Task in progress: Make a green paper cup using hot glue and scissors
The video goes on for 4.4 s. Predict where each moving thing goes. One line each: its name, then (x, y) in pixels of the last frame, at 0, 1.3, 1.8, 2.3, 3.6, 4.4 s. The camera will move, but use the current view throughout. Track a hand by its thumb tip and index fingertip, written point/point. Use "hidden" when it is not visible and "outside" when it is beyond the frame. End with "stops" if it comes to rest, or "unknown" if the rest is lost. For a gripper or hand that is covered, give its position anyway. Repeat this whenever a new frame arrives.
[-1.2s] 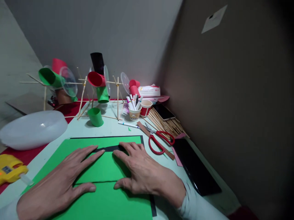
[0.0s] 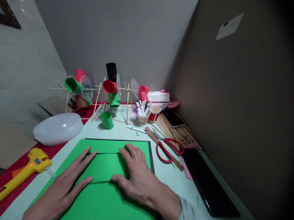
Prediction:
white double-ended marker with blue and purple tips: (136, 130) (121, 130) (103, 165) (115, 161) (101, 190) (115, 157)
small white marker cap: hidden (134, 124) (120, 150) (130, 144) (47, 135) (88, 157)
small white marker cap: hidden (104, 141) (82, 182) (94, 179) hidden (94, 165)
left hand: (89, 176)/(93, 153) outside/(77, 204) (78, 186)/(80, 184) (95, 182)/(92, 188) (60, 139)/(59, 144) (87, 154)/(90, 157)
right hand: (111, 178)/(121, 150) (120, 131)/(122, 132) (103, 163)/(103, 163) (109, 157)/(109, 164) (89, 185)/(105, 204) (111, 158)/(111, 161)

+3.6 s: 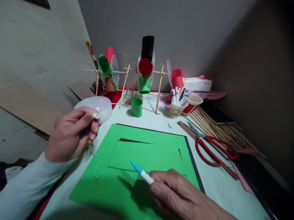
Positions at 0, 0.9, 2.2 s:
white double-ended marker with blue and purple tips: (158, 188) (174, 153) (164, 159)
small white marker cap: (96, 116) (132, 145) hidden
small white marker cap: hidden (146, 157) (165, 182)
left hand: (109, 123)/(106, 127) (132, 142)/(133, 145) (125, 187)/(134, 181)
right hand: (144, 178)/(162, 202) (167, 154)/(165, 156) (162, 170)/(161, 161)

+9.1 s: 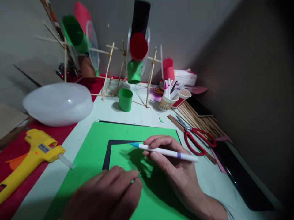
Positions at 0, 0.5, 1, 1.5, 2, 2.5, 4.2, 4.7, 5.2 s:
white double-ended marker with blue and purple tips: (165, 152) (180, 156) (170, 158) (163, 164) (163, 169) (159, 165) (150, 170) (146, 170) (145, 172)
small white marker cap: hidden (127, 157) (130, 164) (130, 170) (166, 205) (192, 167) hidden hidden hidden
small white marker cap: (189, 158) (214, 151) (199, 152) (191, 160) (164, 129) (127, 166) hidden hidden hidden
left hand: (127, 186)/(137, 183) (133, 154)/(131, 154) (134, 161)/(134, 163) (134, 165)/(133, 173) (128, 153)/(131, 151) (132, 165)/(141, 168) unknown
right hand: (151, 152)/(152, 149) (172, 154)/(170, 156) (159, 156)/(160, 160) (150, 165)/(153, 170) (159, 154)/(151, 166) (154, 175)/(145, 152) (134, 164)/(136, 166) (131, 168)/(131, 168) (133, 171)/(130, 169)

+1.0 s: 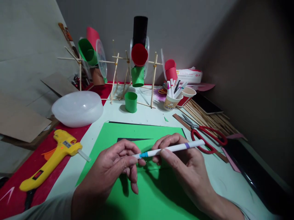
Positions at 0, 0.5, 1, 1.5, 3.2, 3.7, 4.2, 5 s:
white double-ended marker with blue and purple tips: (171, 149) (165, 156) (165, 159) (162, 157) (154, 162) (150, 163) (151, 164) (151, 166)
small white marker cap: (136, 156) (137, 161) (168, 190) (191, 158) hidden hidden hidden hidden
small white marker cap: (197, 143) (190, 150) (165, 124) (133, 158) hidden hidden hidden hidden
left hand: (140, 154)/(140, 156) (140, 158)/(139, 164) (133, 147)/(137, 145) (138, 158)/(146, 160) unknown
right hand: (161, 148)/(162, 151) (153, 156)/(156, 160) (161, 146)/(154, 157) (156, 163)/(148, 145) (140, 157)/(142, 159) (138, 161)/(138, 161) (139, 164)/(137, 162) (141, 165)/(139, 163)

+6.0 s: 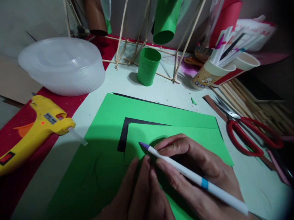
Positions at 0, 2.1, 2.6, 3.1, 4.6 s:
white double-ended marker with blue and purple tips: (185, 171) (197, 173) (206, 180) (217, 185) (198, 181)
right hand: (159, 163)/(162, 161) (170, 158)/(174, 161) (174, 160)/(182, 169) (183, 161)/(192, 172) (165, 168)/(168, 173)

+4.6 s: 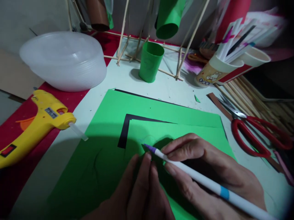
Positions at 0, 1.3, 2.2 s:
white double-ended marker with blue and purple tips: (201, 179) (191, 174) (190, 175)
right hand: (166, 165)/(170, 170) (162, 166)/(161, 161) (160, 168)/(161, 164)

